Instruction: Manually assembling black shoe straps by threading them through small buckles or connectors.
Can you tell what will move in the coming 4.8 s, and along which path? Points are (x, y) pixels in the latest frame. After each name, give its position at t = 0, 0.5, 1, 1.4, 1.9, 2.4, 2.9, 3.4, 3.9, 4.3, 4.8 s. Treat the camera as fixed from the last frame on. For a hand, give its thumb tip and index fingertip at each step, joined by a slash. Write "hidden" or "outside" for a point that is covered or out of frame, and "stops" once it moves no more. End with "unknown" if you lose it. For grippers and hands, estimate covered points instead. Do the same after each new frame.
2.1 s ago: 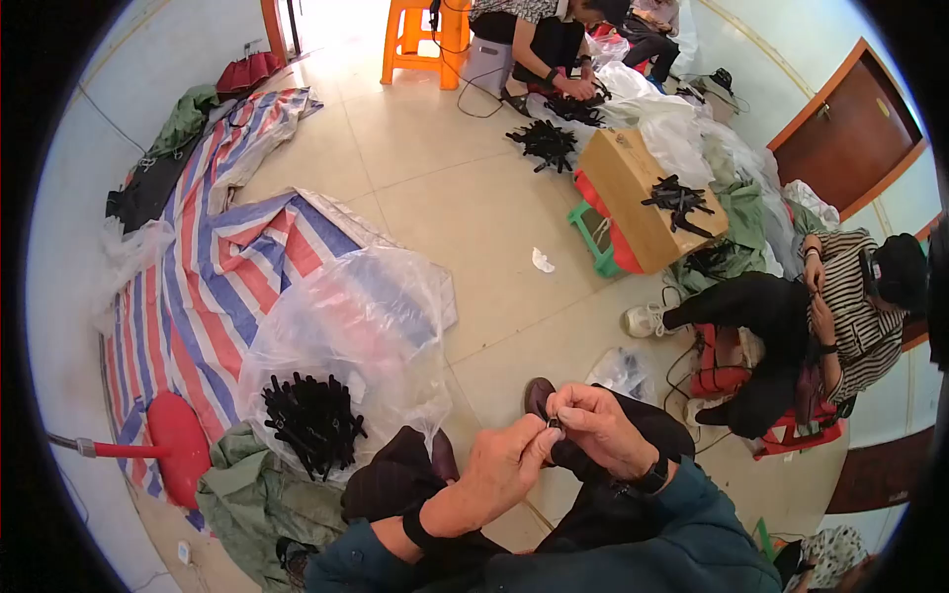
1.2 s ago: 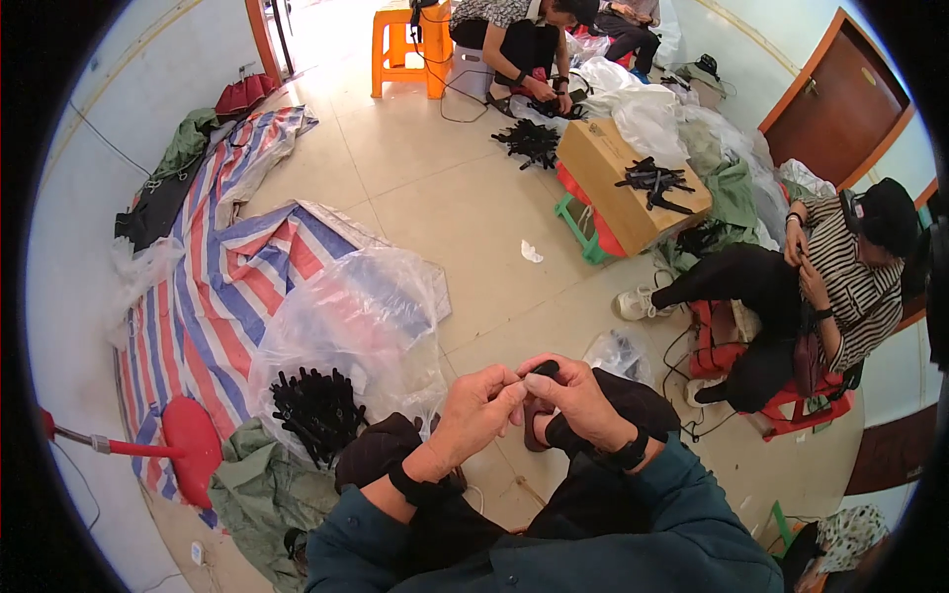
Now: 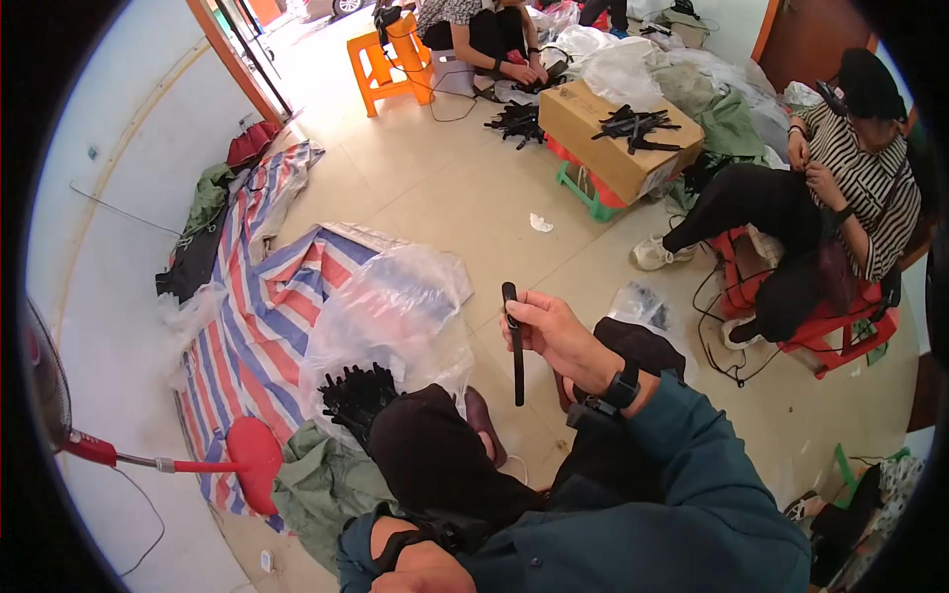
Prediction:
black shoe strap with buckle: (515, 341) (497, 335) (509, 365) (467, 394) (449, 341) (399, 356) (431, 392) (460, 371) (482, 356) (517, 330) (448, 413)
large clear plastic bag: (391, 329) (391, 329) (391, 329) (391, 329) (391, 329) (391, 329) (382, 366) (393, 372) (402, 376) (420, 371) (421, 360)
right hand: (510, 304)/(506, 313) (482, 312)/(472, 304) (491, 346)/(490, 353) (456, 382)/(449, 389) (434, 332)/(432, 338) (389, 354)/(390, 361) (432, 404)/(432, 406) (446, 382)/(464, 371) (476, 366)/(481, 366) (508, 339)/(513, 341) (456, 418)/(453, 412)

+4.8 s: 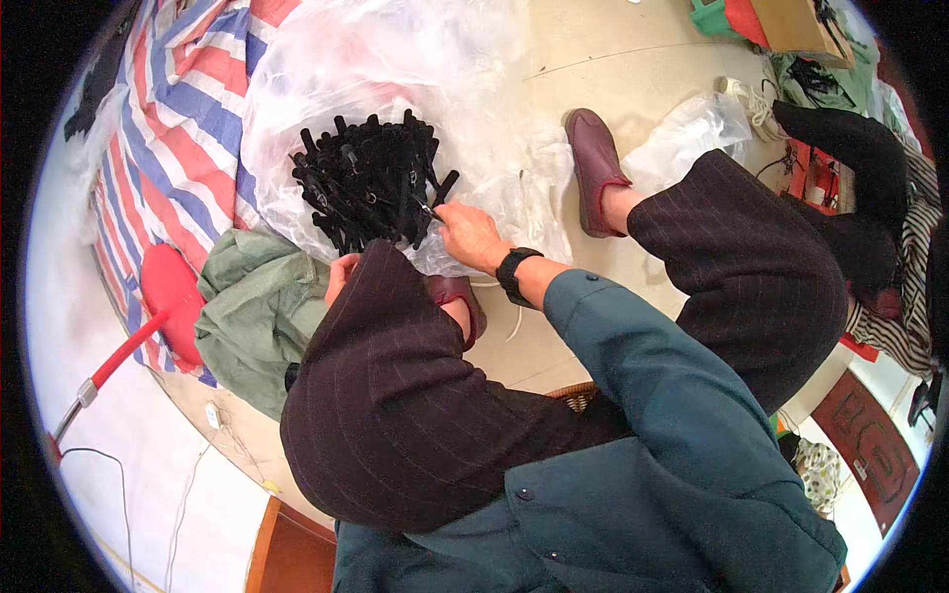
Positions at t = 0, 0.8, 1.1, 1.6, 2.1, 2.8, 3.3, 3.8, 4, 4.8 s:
black shoe strap with buckle: (434, 215) (522, 166) (537, 160) (495, 148) (423, 169) (422, 184) hidden hidden hidden hidden
large clear plastic bag: (400, 126) (402, 123) (400, 130) (404, 100) stops
small metal buckle: hidden hidden hidden (472, 143) (398, 193) (390, 201) (317, 403) (606, 353) (611, 338) (566, 334)
small clear plastic bag of straps: (685, 141) (685, 141) (685, 141) (685, 141) (685, 141) (685, 141) (685, 141) (670, 160) (660, 156) (641, 158)
left hand: (355, 260)/(352, 253) (397, 244)/(403, 238) (410, 235)/(416, 229) (376, 208)/(383, 199) (391, 192)/(401, 191) (374, 195)/(391, 214) (293, 412)/(328, 409) (602, 351)/(602, 352) (608, 334)/(609, 336) (562, 333)/(557, 331)
right hand: (446, 223)/(440, 212) (519, 181)/(521, 177) (523, 177)/(526, 179) (478, 134)/(476, 149) (398, 171)/(405, 189) (494, 115)/(485, 117) (891, 189)/(864, 149) (659, 259)/(653, 253) (639, 233)/(635, 221) (668, 160)/(678, 149)

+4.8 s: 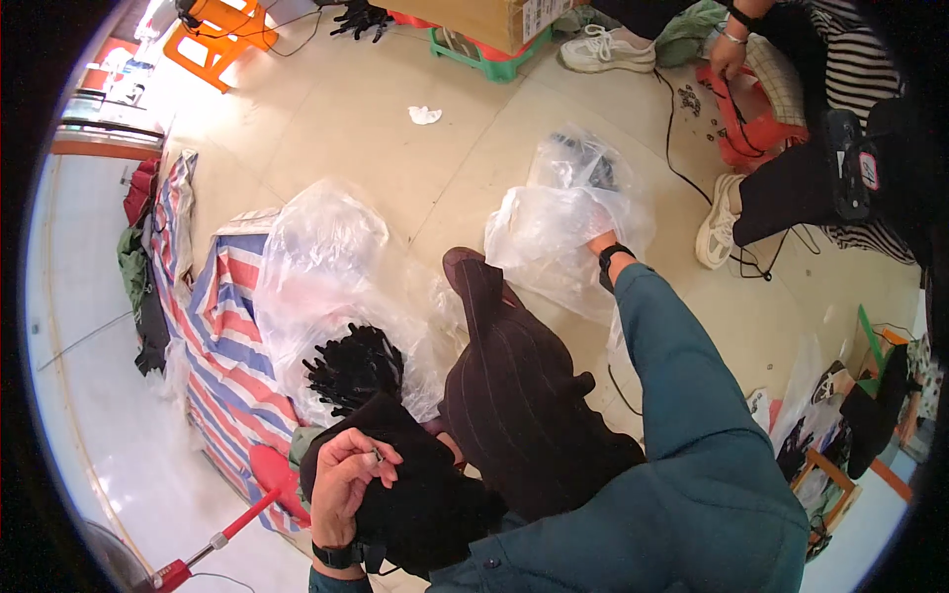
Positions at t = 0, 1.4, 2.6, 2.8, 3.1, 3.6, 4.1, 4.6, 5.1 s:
small metal buckle: (377, 455) (371, 457) (384, 494) (416, 543) (436, 576) outside (482, 592) (486, 589) (491, 586)
small clear plastic bag of straps: (564, 219) (574, 238) (472, 416) stops
black shoe strap: hidden hidden (632, 298) (569, 404) (411, 546) outside outside outside (446, 570)
left hand: (369, 455)/(370, 454) (362, 454)/(364, 454) (376, 496)/(379, 495) (406, 546)/(413, 539) (425, 580)/(430, 573) outside outside/(478, 585) outside/(450, 574) (452, 574)/(450, 561)
right hand: (577, 208)/(577, 192) (610, 236)/(611, 231) (651, 322)/(640, 308) (616, 435)/(600, 418) (470, 563)/(463, 551) outside/(457, 588) (492, 592)/(469, 591) outside/(476, 583) (505, 591)/(482, 583)

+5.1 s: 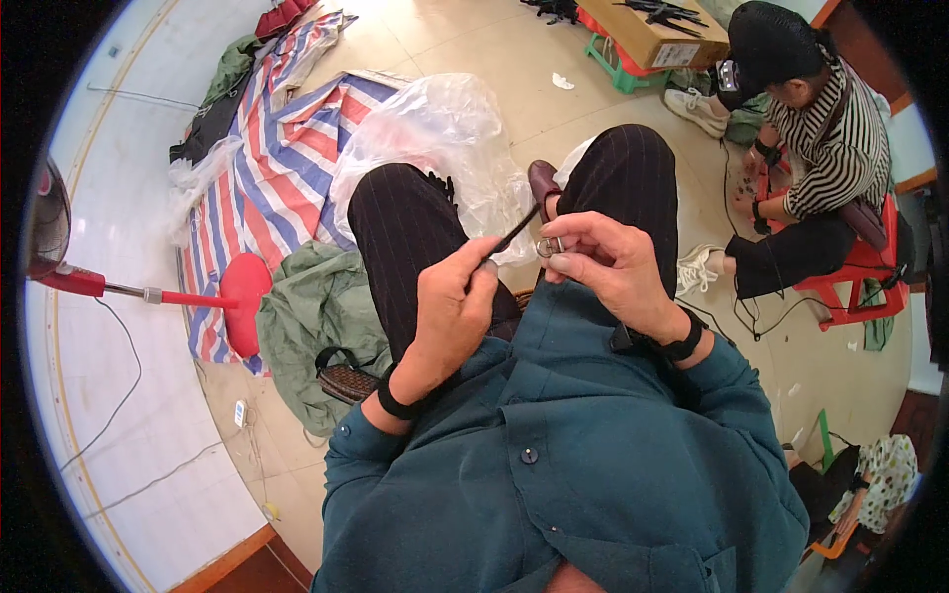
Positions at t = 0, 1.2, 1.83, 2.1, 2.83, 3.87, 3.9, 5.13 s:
small metal buckle: (550, 246) (569, 234) (558, 244) (550, 256) (545, 263) (540, 270) (539, 269) (580, 239)
black shoe strap: (489, 256) (517, 274) (508, 268) (516, 255) (527, 257) (511, 255) (510, 254) (534, 263)
left hand: (492, 263)/(503, 244) (512, 277)/(518, 277) (503, 268)/(512, 271) (513, 258)/(520, 258) (519, 259)/(531, 260) (527, 261)/(534, 268) (527, 261)/(534, 269) (533, 270)/(542, 263)
right hand: (556, 263)/(546, 236) (575, 242)/(565, 219) (565, 254)/(555, 232) (559, 261)/(549, 248) (560, 251)/(551, 258) (552, 271)/(541, 261) (551, 272)/(541, 262) (587, 246)/(582, 223)

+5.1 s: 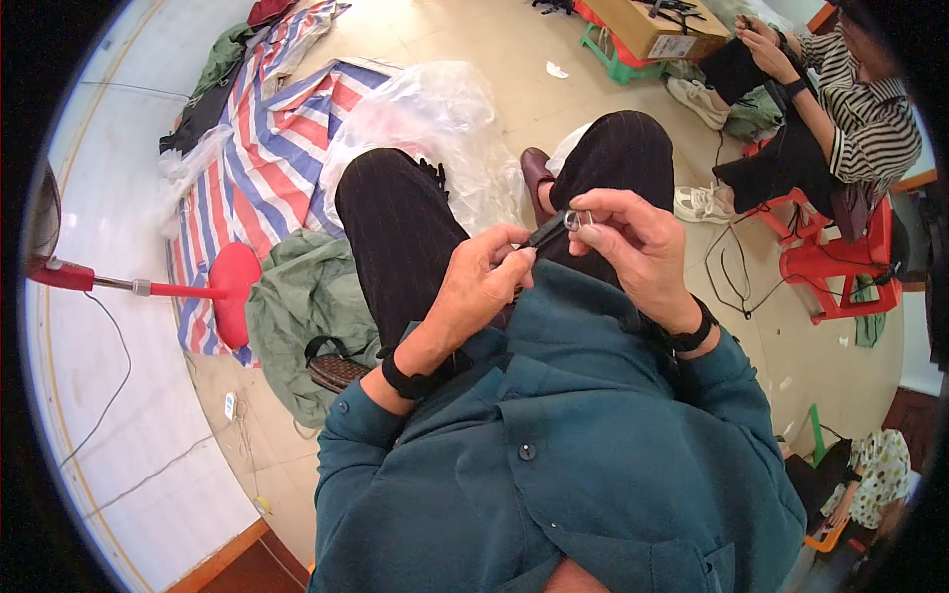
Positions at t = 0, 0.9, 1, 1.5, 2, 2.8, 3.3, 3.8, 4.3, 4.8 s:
small metal buckle: (575, 221) (570, 203) (570, 203) (556, 209) (542, 254) (546, 235) (547, 244) (548, 255) (549, 267) (540, 295)
black shoe strap: (528, 246) (526, 242) (527, 242) (536, 239) (538, 254) (547, 243) (518, 260) (528, 256) (531, 272) (526, 298)
left hand: (526, 253)/(536, 246) (515, 242)/(535, 249) (515, 243)/(535, 249) (522, 239)/(540, 246) (528, 260)/(543, 268) (528, 248)/(540, 240) (505, 247)/(504, 265) (509, 247)/(504, 279) (498, 264)/(507, 303) (493, 302)/(493, 327)
right hand: (582, 228)/(578, 205) (587, 198)/(565, 191) (587, 198)/(566, 191) (570, 210)/(554, 201) (552, 257)/(551, 249) (555, 238)/(548, 225) (528, 276)/(533, 254) (539, 273)/(549, 248) (543, 287)/(542, 256) (540, 317)/(541, 284)

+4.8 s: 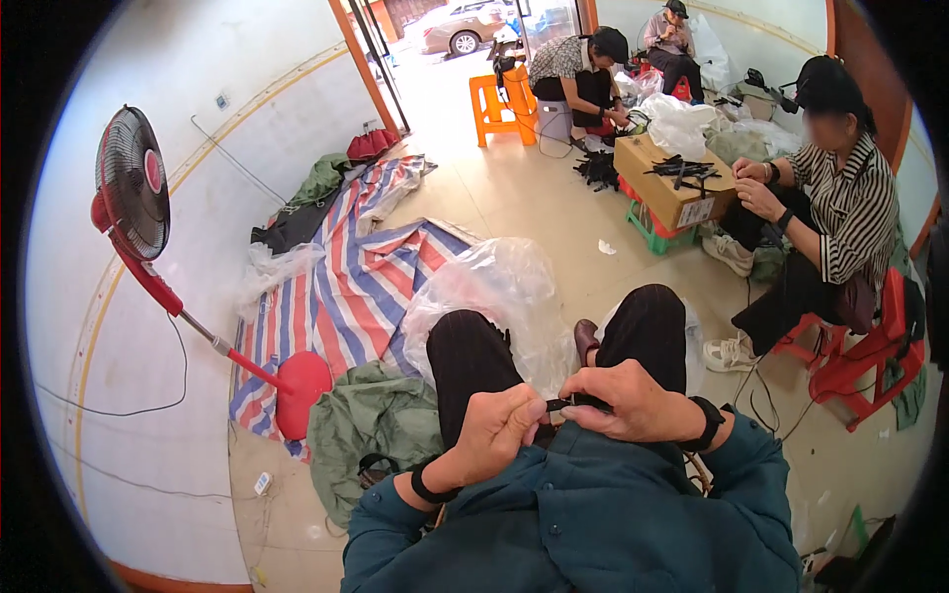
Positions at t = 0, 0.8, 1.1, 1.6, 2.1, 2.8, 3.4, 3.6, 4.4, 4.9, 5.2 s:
small metal buckle: (569, 402) (539, 341) (509, 309) (480, 302) (485, 325) (490, 335) (489, 342) (483, 349) (468, 359) (457, 367) (463, 365)
black shoe strap: (560, 403) (527, 343) (499, 311) (484, 302) (491, 324) (494, 335) (484, 343) (479, 349) (459, 360) (455, 366) (455, 367)
left hand: (540, 401)/(538, 424) (492, 333)/(505, 368) (460, 306)/(471, 337) (458, 293)/(469, 313) (470, 324)/(471, 338) (469, 330)/(476, 349) (455, 336)/(464, 360) (450, 344)/(458, 366) (424, 351)/(440, 366) (435, 365)/(442, 368) (432, 360)/(441, 383)
right hand: (569, 417)/(570, 395) (538, 361)/(532, 327) (514, 323)/(501, 291) (492, 317)/(473, 284) (498, 339)/(485, 313) (498, 354)/(491, 326) (488, 361)/(483, 328) (484, 370)/(480, 333) (469, 371)/(463, 338) (468, 371)/(450, 343) (468, 380)/(459, 348)

